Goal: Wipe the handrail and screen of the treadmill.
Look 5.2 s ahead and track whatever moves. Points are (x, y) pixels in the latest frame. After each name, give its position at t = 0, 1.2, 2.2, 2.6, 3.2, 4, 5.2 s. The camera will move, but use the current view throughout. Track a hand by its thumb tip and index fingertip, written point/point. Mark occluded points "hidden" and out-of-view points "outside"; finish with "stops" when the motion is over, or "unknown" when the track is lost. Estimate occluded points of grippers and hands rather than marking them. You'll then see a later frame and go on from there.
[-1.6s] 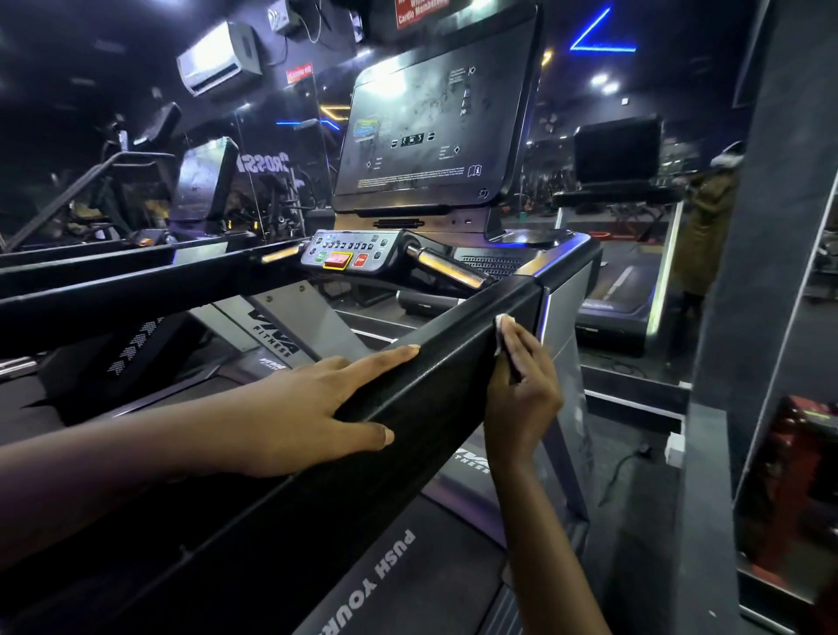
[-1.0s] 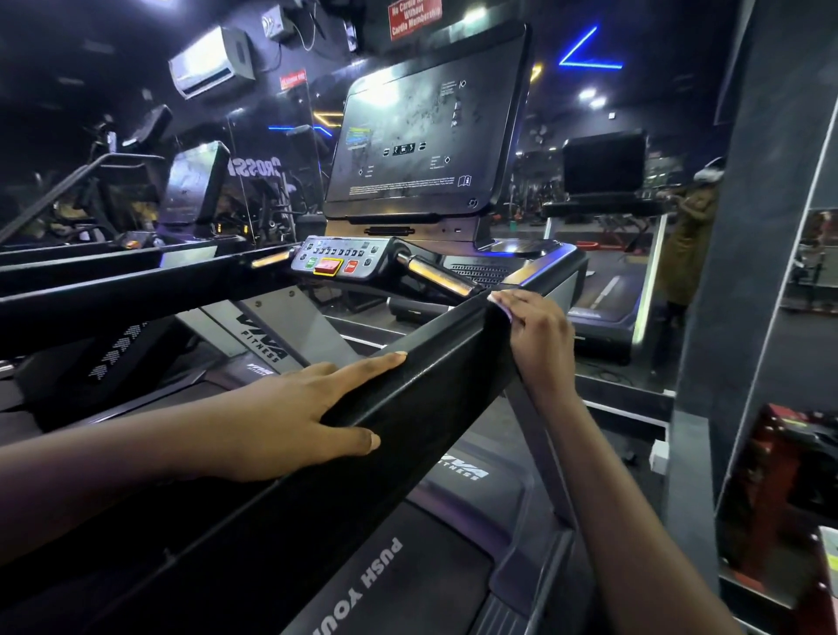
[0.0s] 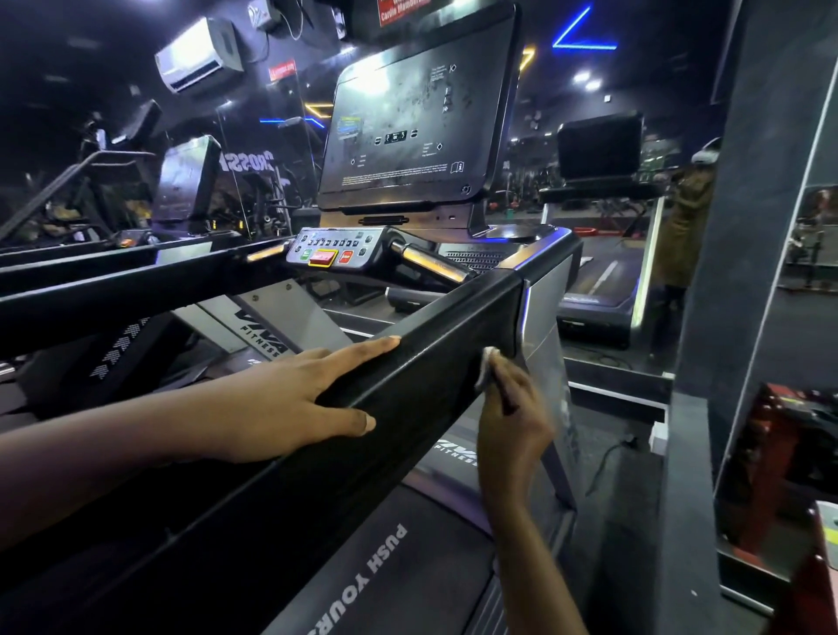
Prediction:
small white wipe: (486, 365) (506, 283) outside outside outside (33, 547) (297, 192)
left hand: (380, 418)/(406, 323) (382, 415)/(403, 322) outside/(28, 438) outside outside outside/(18, 549) (272, 220)/(282, 212)
right hand: (489, 382)/(494, 358) (508, 281)/(504, 273) outside outside outside (28, 536)/(38, 535) (296, 184)/(300, 189)

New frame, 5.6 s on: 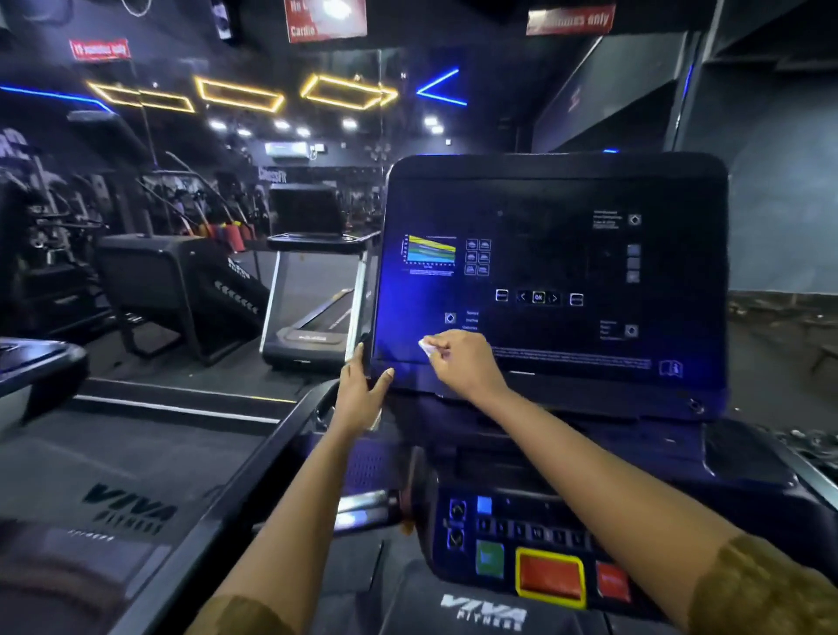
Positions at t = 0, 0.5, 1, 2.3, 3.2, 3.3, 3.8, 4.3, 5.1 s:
small white wipe: (428, 348) (388, 343) (408, 266) (386, 336) (396, 223) (397, 219) (419, 184) (424, 186) (433, 233)
left hand: (395, 373)/(363, 350) (407, 386)/(368, 343) (410, 383)/(368, 338) (411, 377)/(370, 337) (396, 303)/(372, 278) stops
right hand: (427, 345)/(427, 349) (407, 377)/(388, 356) (423, 279)/(409, 268) (400, 338)/(387, 338) (406, 231)/(393, 227) (403, 240)/(389, 235) (426, 194)/(416, 193) (435, 200)/(424, 195) (442, 253)/(430, 251)

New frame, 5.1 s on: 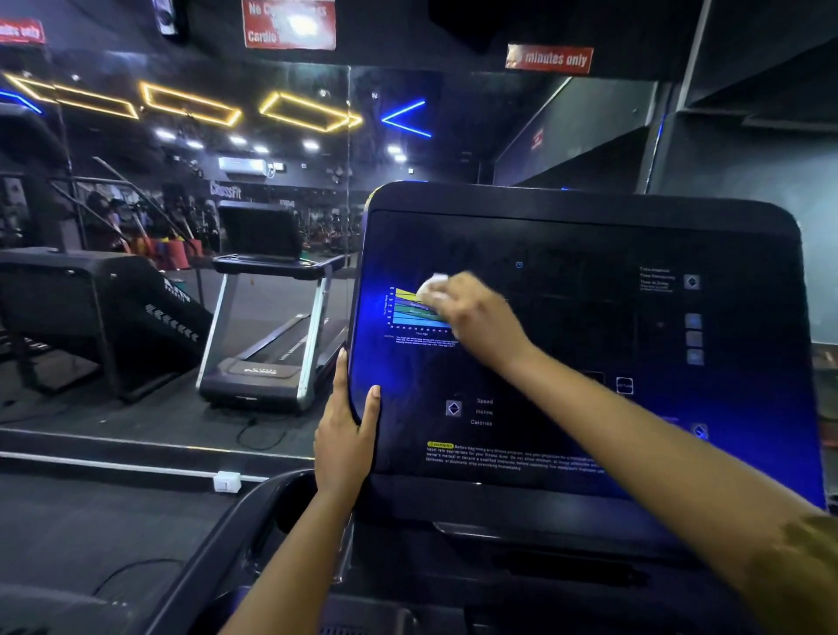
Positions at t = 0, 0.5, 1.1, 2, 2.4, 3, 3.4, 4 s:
small white wipe: (431, 287) (461, 234) (460, 315) (468, 213) (412, 204) (432, 194) (600, 204) (561, 235)
left hand: (376, 386)/(340, 351) (375, 387)/(340, 350) (374, 385)/(340, 349) (444, 349)/(428, 303) stops
right hand: (443, 315)/(426, 310) (473, 248)/(459, 244) (471, 332)/(450, 324) (470, 229)/(453, 223) (431, 216)/(417, 208) (448, 206)/(436, 195) (596, 217)/(584, 211) (565, 249)/(548, 243)

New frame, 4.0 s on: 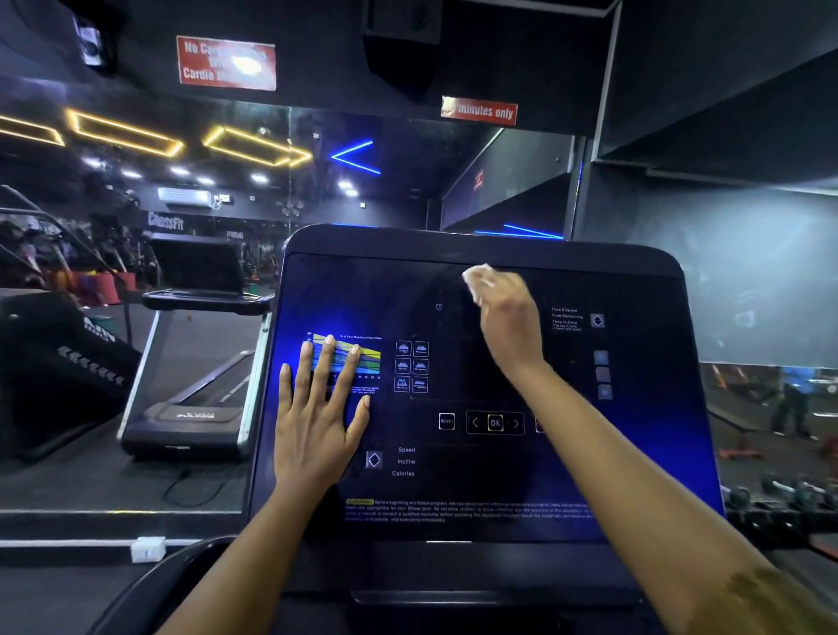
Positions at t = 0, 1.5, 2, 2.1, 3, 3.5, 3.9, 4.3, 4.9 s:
small white wipe: (477, 279) (409, 380) (454, 362) (433, 415) (396, 452) (346, 512) (339, 529) (441, 573) (442, 573)
left hand: (363, 397)/(346, 347) (361, 396)/(346, 347) (362, 397)/(347, 348) (362, 395)/(347, 348) (339, 473)/(334, 420) (306, 498)/(309, 445) (313, 511)/(318, 456) (364, 507)/(368, 453) (374, 513)/(374, 456)
right hand: (481, 292)/(465, 286) (418, 391)/(400, 382) (464, 388)/(441, 373) (446, 433)/(422, 417) (407, 460)/(387, 444) (346, 532)/(333, 514) (337, 546)/(324, 536) (451, 597)/(428, 582) (447, 596)/(426, 588)

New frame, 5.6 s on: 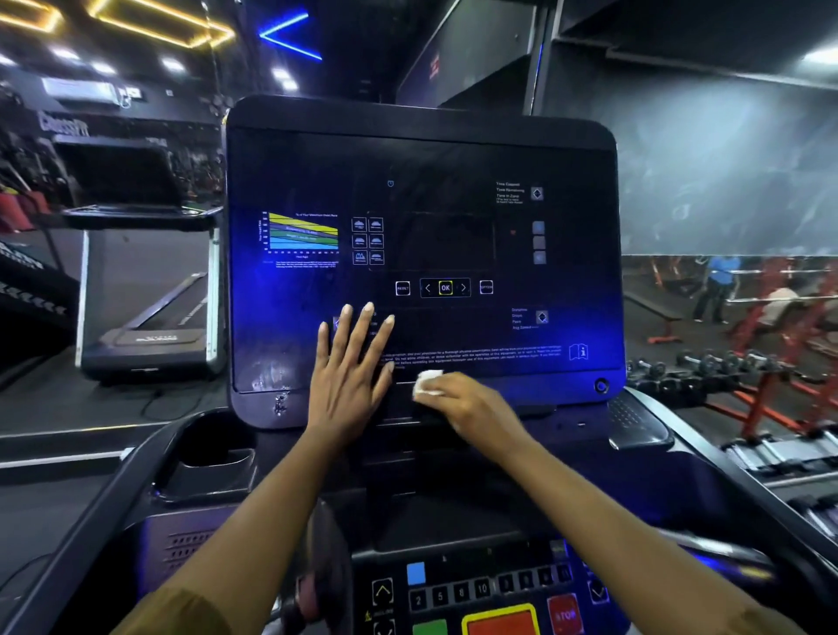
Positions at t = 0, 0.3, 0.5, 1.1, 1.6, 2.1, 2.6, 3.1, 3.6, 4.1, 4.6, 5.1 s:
small white wipe: (427, 385) (502, 389) (543, 390) (492, 350) (466, 253) (427, 246) (406, 253) (380, 227) (396, 144) (508, 125) (482, 202) (438, 188)
left hand: (389, 359)/(385, 314) (413, 364)/(409, 320) (414, 365)/(409, 320) (413, 365)/(407, 319) (401, 362)/(389, 317) (384, 314)/(367, 273) (387, 313)/(368, 270) (385, 288)/(364, 250) (390, 256)/(373, 215) (390, 257)/(374, 215) (391, 259)/(379, 219) (417, 282)/(406, 239)
right hand: (438, 404)/(419, 395) (512, 407)/(492, 396) (551, 406)/(532, 390) (502, 366)/(484, 356) (474, 267)/(459, 257) (436, 253)/(418, 246) (418, 258)/(403, 255) (393, 242)/(372, 234) (404, 160)/(384, 151) (517, 140)/(505, 124) (504, 212)/(486, 195) (448, 200)/(431, 191)

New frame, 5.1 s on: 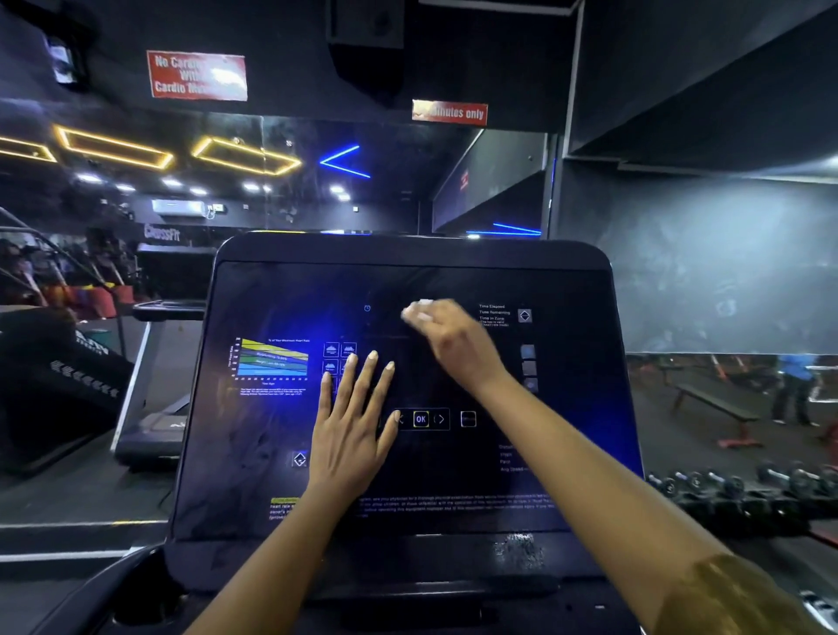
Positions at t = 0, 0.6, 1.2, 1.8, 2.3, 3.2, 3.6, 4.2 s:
small white wipe: (415, 312) (446, 383) (442, 469) (496, 512) (525, 531) (613, 483) (600, 413) (571, 409)
left hand: (392, 409)/(382, 362) (393, 410)/(383, 364) (403, 419)/(392, 370) (443, 457)/(437, 407) (442, 456)/(437, 406) (496, 487)/(488, 431) stops
right hand: (425, 324)/(410, 314) (459, 399)/(437, 385) (455, 487)/(434, 468) (513, 529)/(487, 511) (549, 555)/(523, 529) (625, 508)/(605, 482) (613, 432)/(594, 411) (584, 424)/(563, 409)

